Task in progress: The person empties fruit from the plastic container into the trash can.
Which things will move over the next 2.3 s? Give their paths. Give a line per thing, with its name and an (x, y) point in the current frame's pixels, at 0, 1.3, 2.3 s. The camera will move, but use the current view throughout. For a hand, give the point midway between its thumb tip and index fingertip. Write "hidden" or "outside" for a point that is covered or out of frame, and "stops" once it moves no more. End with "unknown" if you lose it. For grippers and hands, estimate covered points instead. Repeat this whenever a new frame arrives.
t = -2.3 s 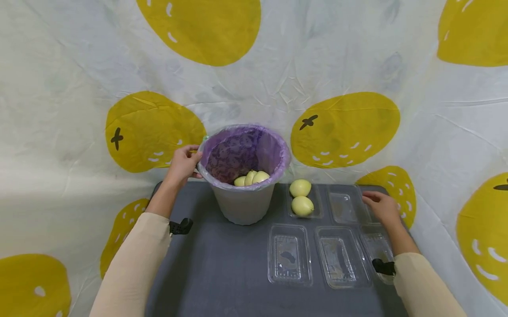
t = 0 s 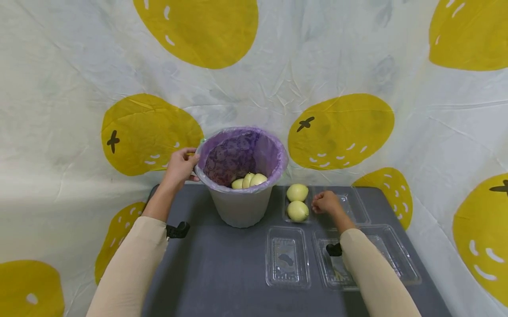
clear plastic container: (299, 204) (308, 195) (318, 164)
yellow lemon: (297, 193) (304, 182) (313, 152)
yellow lemon: (298, 210) (306, 202) (316, 175)
right hand: (319, 204) (331, 191) (342, 164)

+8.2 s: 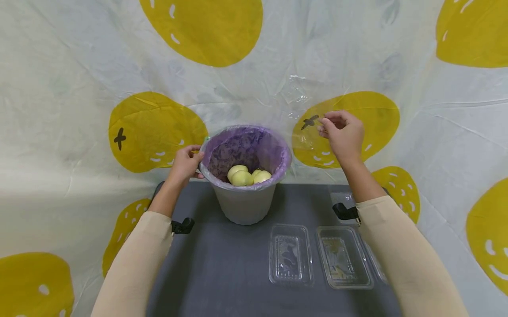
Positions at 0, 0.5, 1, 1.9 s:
clear plastic container: hidden (330, 133) (334, 155) (312, 192)

